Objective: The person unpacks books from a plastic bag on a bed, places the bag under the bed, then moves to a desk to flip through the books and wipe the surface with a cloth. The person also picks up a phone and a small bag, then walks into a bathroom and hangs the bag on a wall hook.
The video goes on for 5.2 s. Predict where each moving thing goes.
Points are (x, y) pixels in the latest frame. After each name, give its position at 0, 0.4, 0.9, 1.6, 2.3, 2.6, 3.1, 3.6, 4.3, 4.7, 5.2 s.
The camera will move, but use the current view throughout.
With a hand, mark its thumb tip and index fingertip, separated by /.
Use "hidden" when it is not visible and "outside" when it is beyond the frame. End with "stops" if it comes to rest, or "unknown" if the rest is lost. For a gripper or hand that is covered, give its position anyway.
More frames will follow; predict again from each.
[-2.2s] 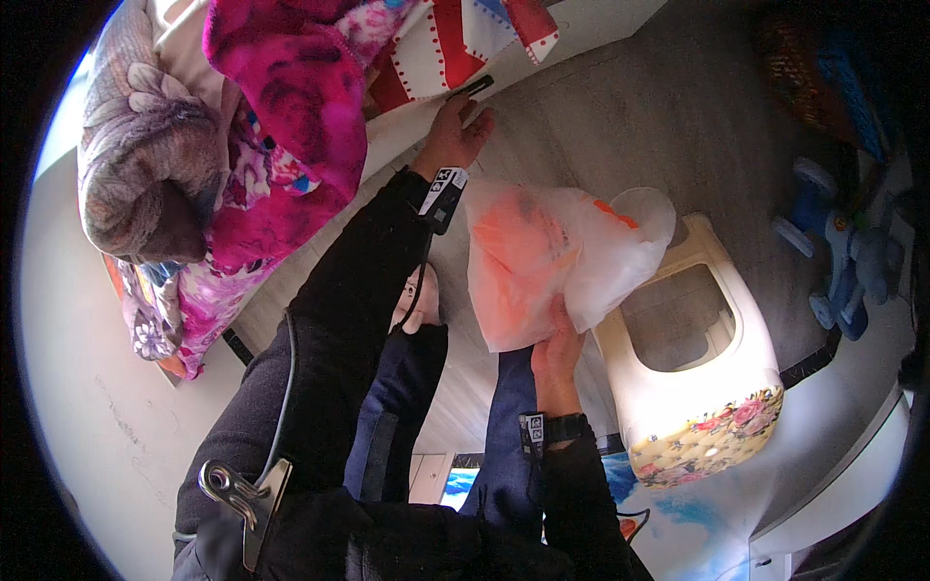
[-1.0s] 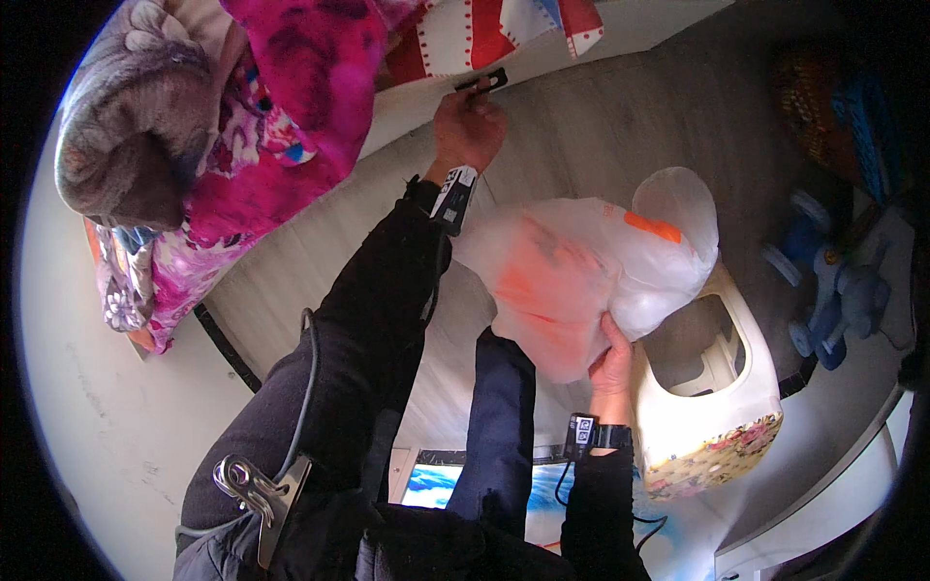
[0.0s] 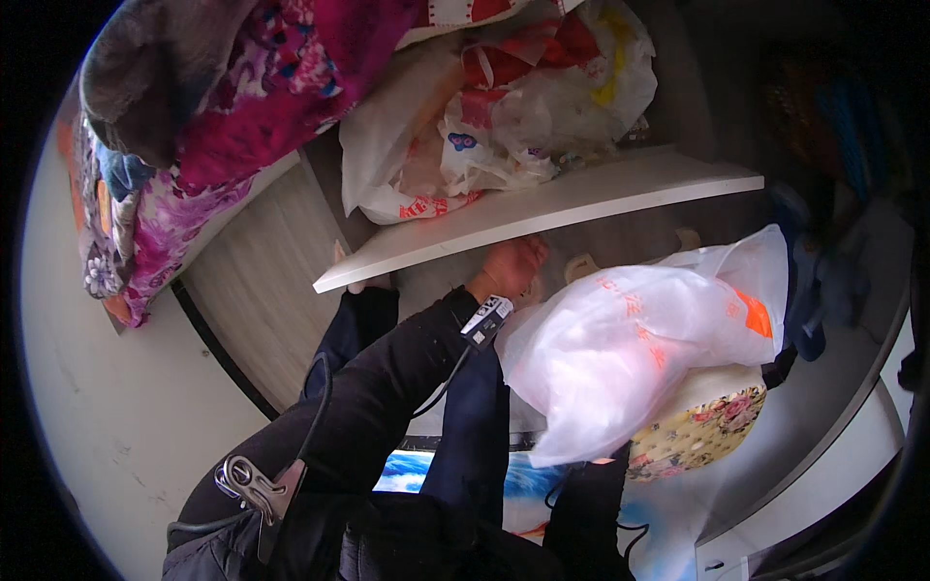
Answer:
white plastic bag with orange contents: (639, 341) (651, 371) (640, 82) (547, 119) (567, 81) stops
white drawer with black handle: (530, 211) (516, 211) (516, 211) (527, 193) (580, 205) (585, 213) (600, 198) (524, 173) outside hidden outside
pink floral fleece blanket: (276, 94) (276, 94) (276, 94) (276, 94) outside outside outside outside outside outside outside
left hand: (514, 216)/(528, 219) (537, 370)/(546, 350) (420, 108)/(400, 48) (526, 151)/(529, 113) (456, 88)/(466, 70) (402, 19)/outside outside (341, 3)/outside (361, 10)/outside (350, 11)/outside (349, 4)/outside
right hand: (622, 382)/(607, 354) (612, 385)/(595, 355) (681, 137)/(666, 124) (572, 165)/(589, 165) (571, 163)/(590, 172) (569, 162)/(587, 172) (590, 164)/(602, 162) (570, 216)/(570, 233) (566, 81)/(521, 63) (530, 69)/(516, 64) (504, 98)/(484, 90)

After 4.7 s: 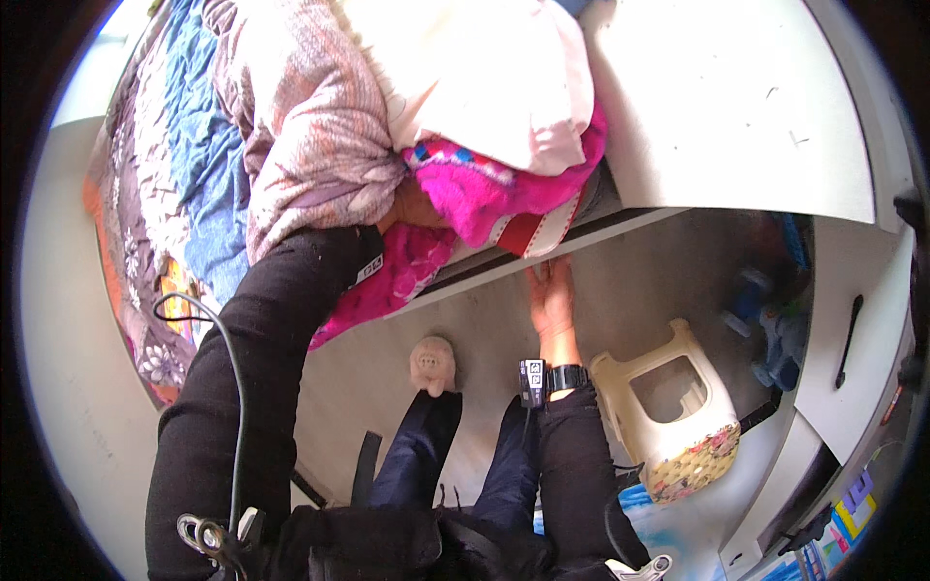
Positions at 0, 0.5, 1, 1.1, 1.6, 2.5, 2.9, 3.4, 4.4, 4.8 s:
white drawer with black handle: (538, 257) (547, 264) (566, 277) (566, 278) (584, 302) (581, 302) (571, 235) (582, 242) stops
pink floral fleece blanket: (472, 196) (459, 184) (433, 162) (430, 159) (405, 151) (411, 162) hidden hidden (502, 179) (504, 192)
left hand: (461, 222)/(474, 188) (457, 212)/(470, 178) (441, 200)/(454, 167) (436, 196)/(448, 164) (426, 187)/(439, 154) (443, 212)/(461, 175) unknown
right hand: (568, 257)/(554, 241) (544, 260)/(526, 249) (559, 238)/(544, 233) (560, 237)/(544, 233) (557, 238)/(548, 248) (526, 239)/(538, 233) (504, 247)/(515, 235) (527, 283)/(549, 275) (537, 206)/(558, 197) (554, 165)/(541, 159)

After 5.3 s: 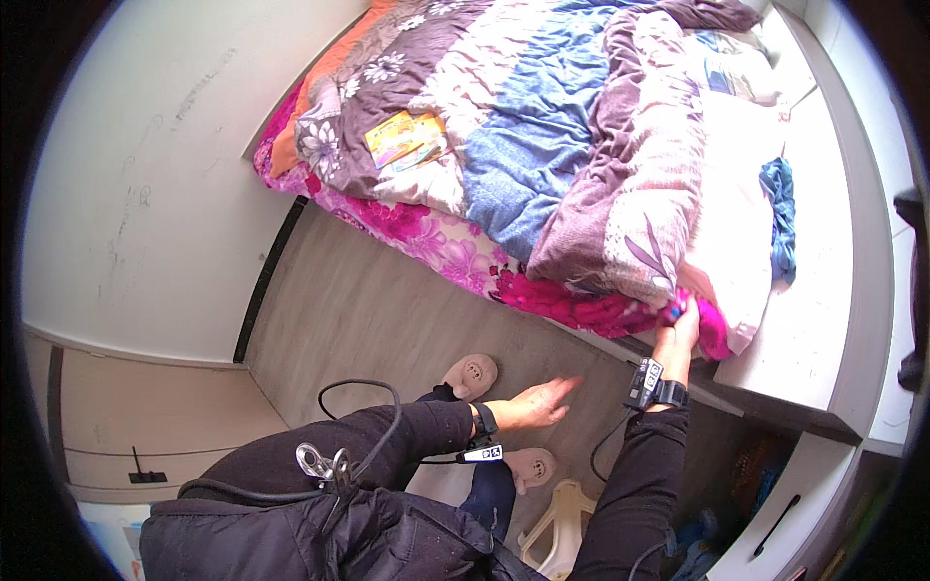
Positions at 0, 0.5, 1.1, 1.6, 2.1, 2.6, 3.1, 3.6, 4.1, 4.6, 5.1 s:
pink floral fleece blanket: (610, 312) (285, 163) stops
striped floral quilt: (501, 145) (501, 145) (501, 145) (501, 145) (501, 145) (501, 145) (501, 145) (501, 145) (501, 145) (501, 145) (493, 125)
orange picture book with rabbit and bear cover: (392, 139) (392, 139) (392, 139) (392, 139) (397, 145) (369, 164) (343, 134) (322, 157) (340, 155) (335, 115) (306, 159)
picture books with orange and blue cover: (424, 145) (424, 145) (424, 145) (424, 145) (432, 150) (383, 174) (350, 130) (330, 166) (322, 163) (304, 129) (307, 138)
left hand: (561, 409)/(577, 379) (524, 418)/(537, 400) (430, 263)/(437, 256) (386, 231)/(389, 231) (394, 173)/(387, 178) (369, 193)/(377, 195) (349, 162)/(372, 169) (333, 192)/(350, 197) (338, 166)/(358, 170) (326, 122)/(345, 130) (312, 160)/(327, 171)
right hand: (695, 292)/(684, 293) (645, 468)/(642, 465) (481, 268)/(484, 270) (461, 203)/(464, 205) (470, 165)/(486, 168) (389, 211)/(395, 213) (372, 165)/(380, 176) (464, 115)/(481, 94) (400, 168)/(401, 175) (356, 129)/(366, 135) (321, 183)/(333, 190)

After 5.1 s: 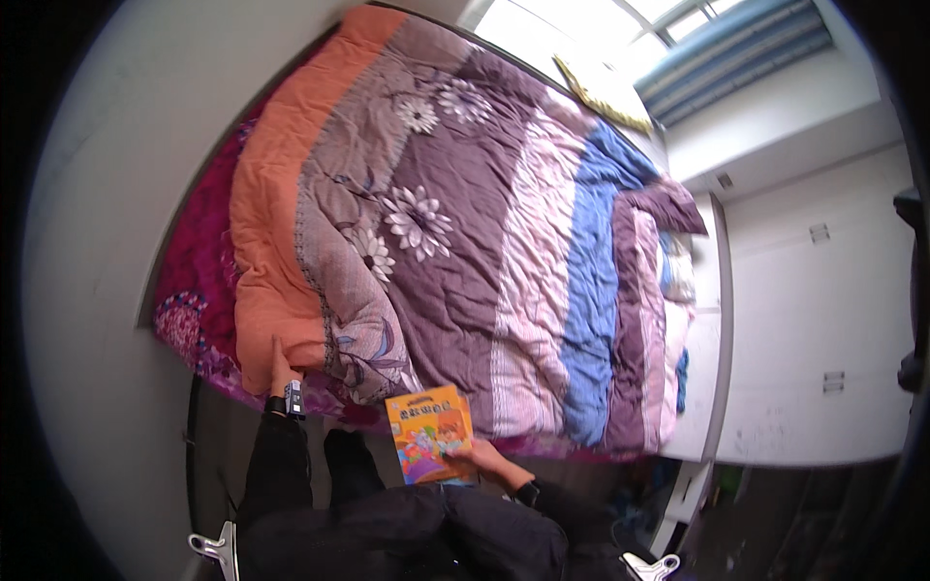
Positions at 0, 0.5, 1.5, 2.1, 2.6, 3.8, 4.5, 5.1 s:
striped floral quilt: (450, 254) (419, 265) (531, 279) (531, 279) (563, 302) (700, 383) stops
orange picture book with rabbit and bear cover: (429, 434) (332, 405) (545, 482) (616, 540) (656, 504) (678, 490) (699, 531) (706, 523)
picture books with orange and blue cover: (465, 428) (369, 396) (553, 503) (626, 555) (660, 516) (678, 500) (696, 545) (704, 535)
left hand: (275, 338)/(286, 342) (68, 306)/(59, 289) (428, 334)/(434, 327) (607, 441)/(598, 436) (649, 391)/(636, 369) (671, 463)/(667, 460) (685, 523)/(678, 524) (692, 517)/(687, 518)
right hand: (448, 450)/(444, 444) (366, 425)/(364, 417) (518, 491)/(515, 485) (592, 544)/(588, 540) (630, 520)/(625, 519) (652, 504)/(648, 501) (676, 540)/(668, 536) (662, 556)/(664, 558)

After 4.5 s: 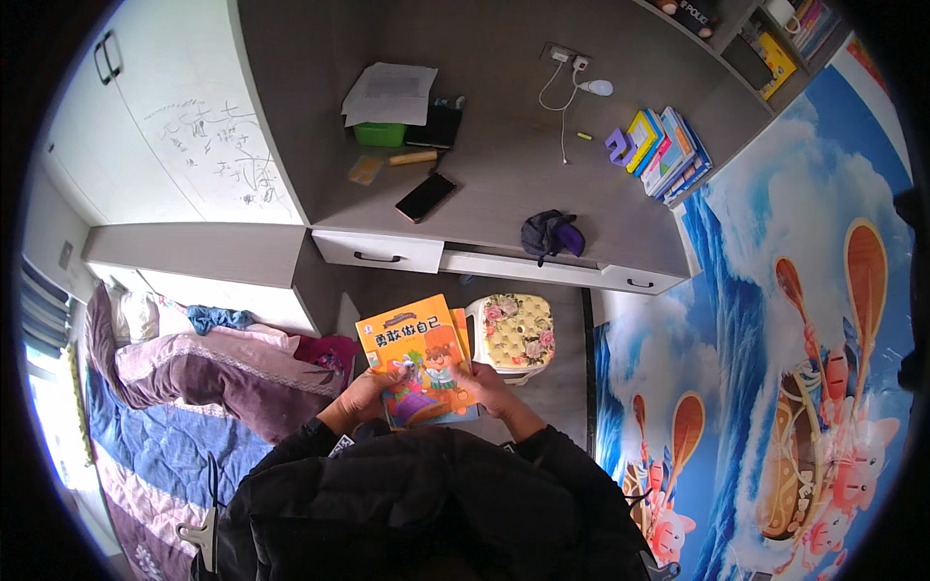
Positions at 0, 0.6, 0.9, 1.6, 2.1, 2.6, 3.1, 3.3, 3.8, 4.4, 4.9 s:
orange picture book with rabbit and bear cover: (416, 360) (429, 284) (440, 266) (455, 259) (442, 255) (456, 225) (506, 214) (506, 213) (499, 215) (505, 214) (512, 211)
picture books with orange and blue cover: (459, 356) (466, 278) (477, 258) (491, 255) (479, 238) (490, 209) (533, 200) (533, 197) (522, 196) (534, 195) (551, 213)
dark gray and purple cloth: (552, 235) (555, 236) (565, 240) (568, 241) (563, 233) (485, 174) (636, 236) (574, 217) (525, 136) (648, 217) (653, 208)
small crumpled clear plastic bag: hidden (538, 243) (564, 242) (567, 243) (568, 241) (472, 202) (629, 256) (566, 250) (509, 155) (655, 236) (652, 182)
left hand: (402, 368)/(413, 359) (418, 291)/(426, 286) (428, 270)/(436, 269) (444, 260)/(452, 261) (432, 258)/(440, 258) (447, 229)/(450, 226) (496, 219)/(496, 217) (497, 218)/(497, 217) (490, 223)/(491, 222) (494, 219)/(495, 215) (503, 209)/(500, 206)
right hand: (451, 365)/(444, 370) (540, 253)/(547, 244) (564, 252)/(574, 244) (567, 252)/(576, 246) (569, 248)/(579, 231) (480, 203)/(477, 184) (627, 254)/(631, 234) (571, 247)/(572, 224) (512, 154)/(511, 142) (648, 238)/(652, 229) (650, 182)/(656, 180)

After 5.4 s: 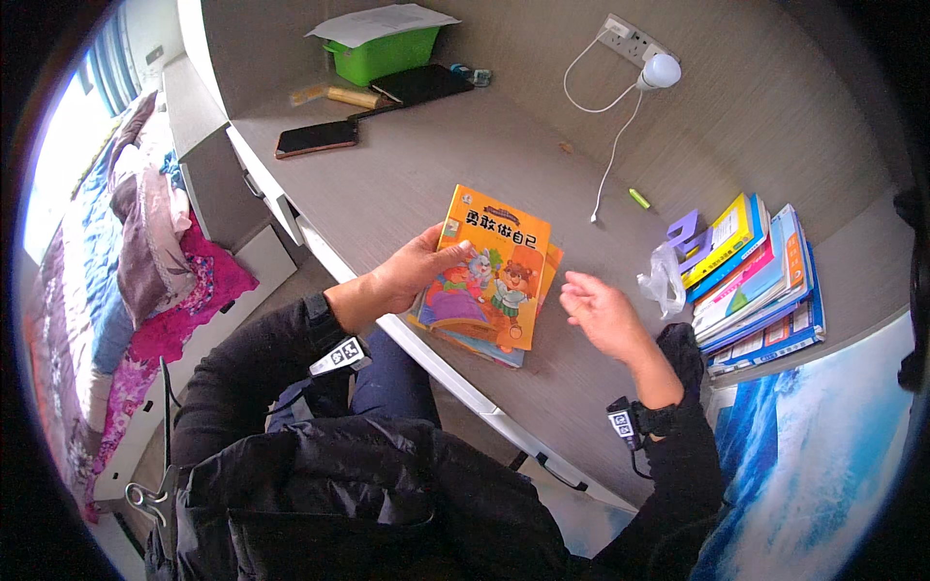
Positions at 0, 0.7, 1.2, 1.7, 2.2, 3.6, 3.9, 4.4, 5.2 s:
orange picture book with rabbit and bear cover: (484, 269) (547, 217) (594, 187) (593, 198) (580, 188) (584, 192) stops
left hand: (472, 243)/(481, 238) (524, 183)/(538, 174) (586, 191)/(560, 132) (565, 176)/(568, 180) (524, 134)/(543, 146) (529, 138)/(548, 147) (529, 139)/(547, 148) (528, 141)/(548, 150) (533, 147)/(554, 154)
right hand: (566, 295)/(568, 275) (596, 255)/(578, 246) (613, 218)/(620, 201) (622, 225)/(619, 212) (639, 223)/(643, 207) (663, 224)/(639, 215) (669, 223)/(644, 211) (667, 223)/(640, 213) (635, 224)/(628, 224)

